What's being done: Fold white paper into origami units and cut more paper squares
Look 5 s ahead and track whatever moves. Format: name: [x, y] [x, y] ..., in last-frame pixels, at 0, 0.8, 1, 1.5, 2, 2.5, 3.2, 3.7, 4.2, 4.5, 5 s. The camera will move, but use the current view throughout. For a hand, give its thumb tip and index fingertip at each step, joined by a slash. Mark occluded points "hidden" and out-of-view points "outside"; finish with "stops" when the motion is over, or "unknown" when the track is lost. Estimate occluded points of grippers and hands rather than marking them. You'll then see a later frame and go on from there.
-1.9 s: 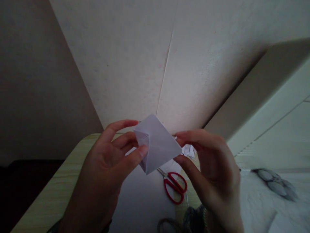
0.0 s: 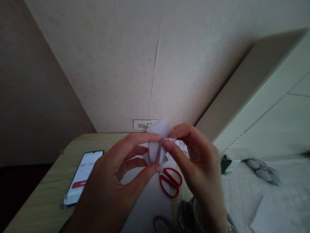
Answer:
white folded origami paper: [159, 141] [163, 142] [162, 142] [161, 140] [163, 140] [165, 141] [161, 141] [155, 142] [150, 140] [143, 141] [143, 139]
left hand: [159, 158]/[163, 141] [160, 155]/[159, 141] [159, 156]/[157, 142] [162, 157]/[159, 142] [159, 159]/[160, 145] [159, 159]/[162, 145] [156, 152]/[155, 145] [152, 149]/[148, 143] [153, 146]/[139, 126] [149, 146]/[137, 130] [148, 145]/[142, 137]
right hand: [163, 140]/[167, 145] [165, 140]/[169, 142] [165, 141]/[168, 143] [165, 141]/[167, 147] [160, 140]/[167, 140] [165, 137]/[171, 145] [158, 138]/[167, 148] [151, 146]/[162, 150] [151, 145]/[163, 160] [148, 150]/[157, 160] [149, 153]/[156, 161]

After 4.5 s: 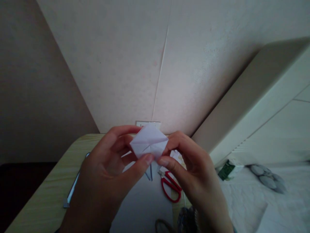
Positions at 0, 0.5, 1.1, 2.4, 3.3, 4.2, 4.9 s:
white folded origami paper: [150, 145] [149, 142] [141, 141] [150, 163] [152, 177] [153, 180] [153, 183]
left hand: [155, 150]/[144, 133] [154, 149]/[149, 141] [149, 146]/[142, 140] [140, 156]/[126, 115] [158, 158]/[153, 165] [158, 158]/[155, 169] [157, 158]/[156, 170]
right hand: [154, 154]/[163, 164] [155, 157]/[162, 166] [149, 163]/[157, 169] [166, 150]/[169, 162] [153, 161]/[165, 164] [153, 160]/[165, 170] [154, 160]/[163, 173]

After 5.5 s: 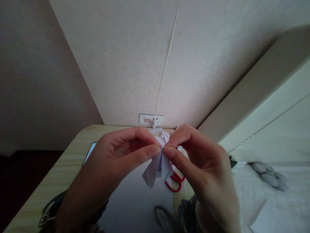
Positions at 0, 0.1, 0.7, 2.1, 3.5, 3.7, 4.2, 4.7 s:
left hand: [163, 146]/[161, 153] [162, 145]/[159, 152] [164, 150]/[162, 161] [165, 146]/[163, 154] [168, 146]/[163, 149] [165, 145]/[165, 149] [164, 142]/[166, 149] [161, 141]/[164, 147]
right hand: [160, 146]/[169, 156] [159, 147]/[168, 157] [160, 152]/[173, 158] [161, 147]/[170, 158] [164, 141]/[171, 155] stops

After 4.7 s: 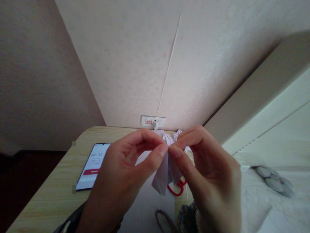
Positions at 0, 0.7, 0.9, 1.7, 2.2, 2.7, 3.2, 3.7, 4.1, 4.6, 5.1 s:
white folded origami paper: [166, 170] [166, 167] [166, 168] [164, 156] [165, 145] [165, 143] [168, 154] [169, 152] [168, 155] [165, 157] [166, 157]
left hand: [164, 145]/[168, 151] [169, 147]/[165, 143] [166, 149]/[162, 143] [166, 146]/[160, 129] [165, 151]/[162, 143] [165, 143]/[159, 145] [168, 152]/[167, 152] [167, 151]/[169, 151] [165, 151]/[163, 157] [169, 150]/[160, 157] [171, 150]/[158, 158]
right hand: [169, 144]/[174, 160] [169, 142]/[173, 156] [167, 144]/[173, 159] [165, 146]/[169, 151] [168, 143]/[178, 156] [168, 141]/[177, 154] [167, 146]/[171, 151] [167, 145]/[174, 156] [165, 147]/[177, 162] stops

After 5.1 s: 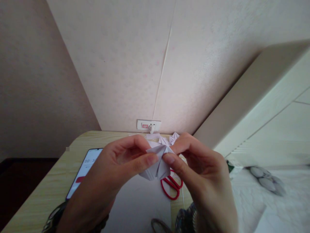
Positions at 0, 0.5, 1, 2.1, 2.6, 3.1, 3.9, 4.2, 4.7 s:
white folded origami paper: [158, 161] [160, 162] [162, 163] [161, 165] [160, 167] [164, 160] [163, 155] [153, 143] [158, 149]
left hand: [163, 154]/[150, 162] [161, 151]/[150, 161] [165, 154]/[161, 156] [160, 159]/[157, 166] [161, 160]/[158, 148] [169, 159]/[165, 145] [165, 157]/[168, 162] [152, 145]/[156, 151] [162, 146]/[157, 139]
right hand: [161, 152]/[167, 167] [163, 149]/[168, 168] [164, 146]/[171, 165] [168, 147]/[169, 166] [166, 147]/[168, 166] [173, 142]/[178, 160] [166, 148]/[175, 163] [159, 153]/[165, 162] [166, 149]/[169, 158]

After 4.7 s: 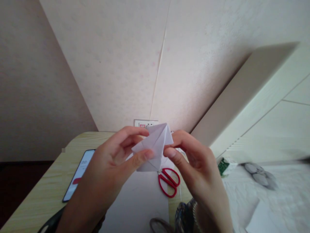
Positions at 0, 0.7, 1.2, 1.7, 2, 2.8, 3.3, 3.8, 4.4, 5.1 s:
white folded origami paper: [154, 148] [159, 156] [156, 158] [152, 151] [151, 150] [152, 152] [156, 164] [155, 168] [150, 155] [151, 134]
left hand: [157, 145]/[153, 138] [151, 141]/[161, 146] [154, 153]/[159, 153] [150, 148]/[149, 135] [150, 150]/[149, 137] [151, 153]/[153, 141] [155, 164]/[159, 160] [153, 155]/[148, 168] [148, 148]/[148, 150] [152, 146]/[154, 138]
right hand: [161, 147]/[163, 156] [163, 146]/[170, 149] [159, 151]/[162, 152] [158, 151]/[163, 157] [158, 151]/[161, 156] [157, 150]/[161, 167] [156, 155]/[171, 177] [156, 152]/[172, 176] [153, 156]/[169, 177] [148, 161]/[152, 165]

